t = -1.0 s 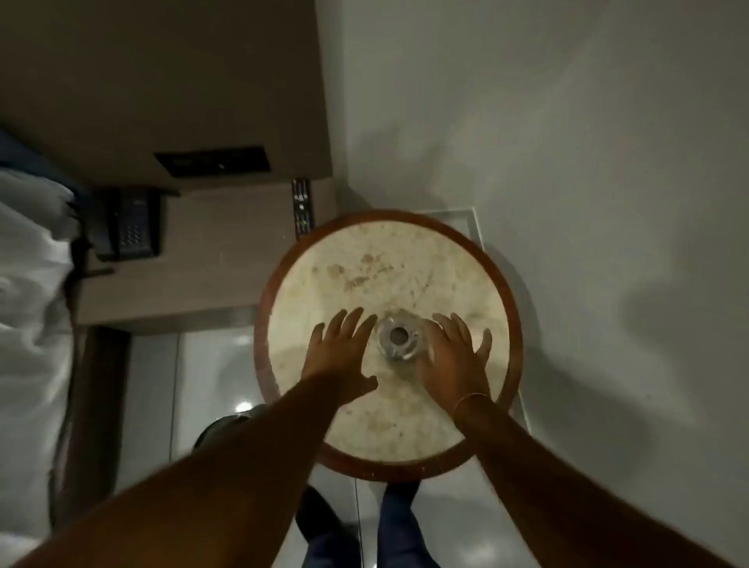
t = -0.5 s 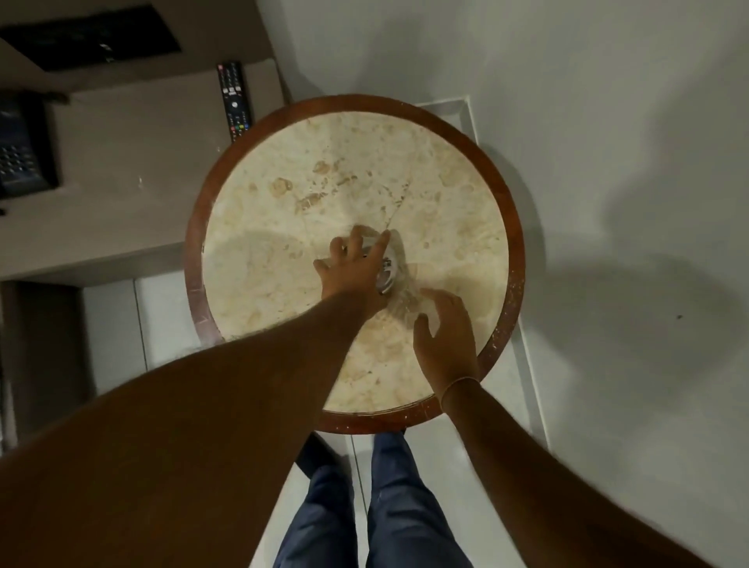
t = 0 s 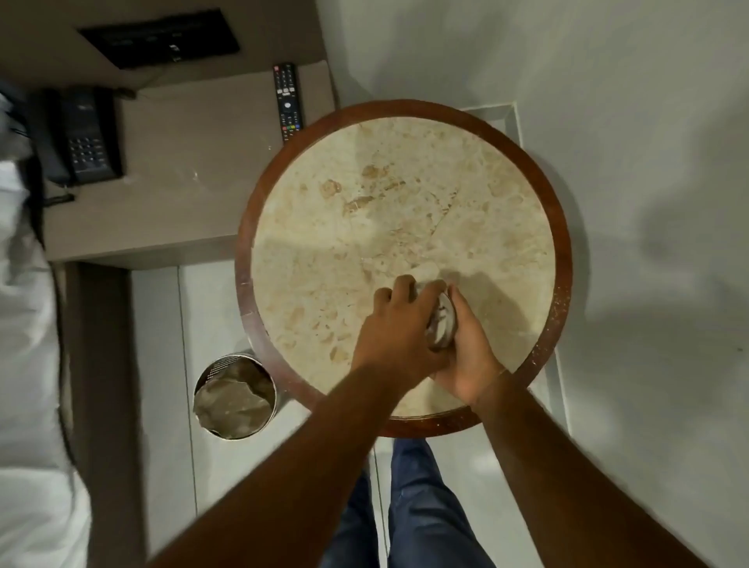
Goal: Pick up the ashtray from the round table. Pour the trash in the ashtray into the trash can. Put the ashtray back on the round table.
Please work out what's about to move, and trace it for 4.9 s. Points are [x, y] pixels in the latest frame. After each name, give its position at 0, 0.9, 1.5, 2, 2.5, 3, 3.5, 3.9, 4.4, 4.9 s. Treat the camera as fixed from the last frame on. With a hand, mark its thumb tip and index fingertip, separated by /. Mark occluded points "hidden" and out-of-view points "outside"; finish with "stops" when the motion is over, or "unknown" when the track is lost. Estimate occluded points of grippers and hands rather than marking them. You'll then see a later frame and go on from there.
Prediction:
steel ashtray bowl: [437, 320] [205, 426] [139, 417] [112, 442] [88, 449] [120, 434] [195, 452] [212, 448] [291, 381] [387, 283]
ring-shaped steel ashtray lid: [431, 316] [157, 517] [179, 556] [192, 542] [197, 520] [206, 525] [130, 505] [195, 456] [283, 382] [385, 280]
left hand: [448, 354]/[440, 279] [207, 508]/[148, 477] [217, 538]/[174, 521] [228, 527]/[190, 508] [232, 510]/[190, 489] [240, 517]/[197, 497] [168, 497]/[126, 470] [235, 473]/[205, 407] [315, 410]/[283, 335] [399, 309]/[387, 245]
right hand: [450, 284]/[408, 294] [180, 394]/[199, 406] [128, 441]/[139, 393] [102, 465]/[98, 412] [81, 471]/[74, 417] [113, 457]/[111, 411] [170, 431]/[188, 422] [212, 410]/[208, 424] [305, 342]/[283, 360] [439, 292]/[425, 316]

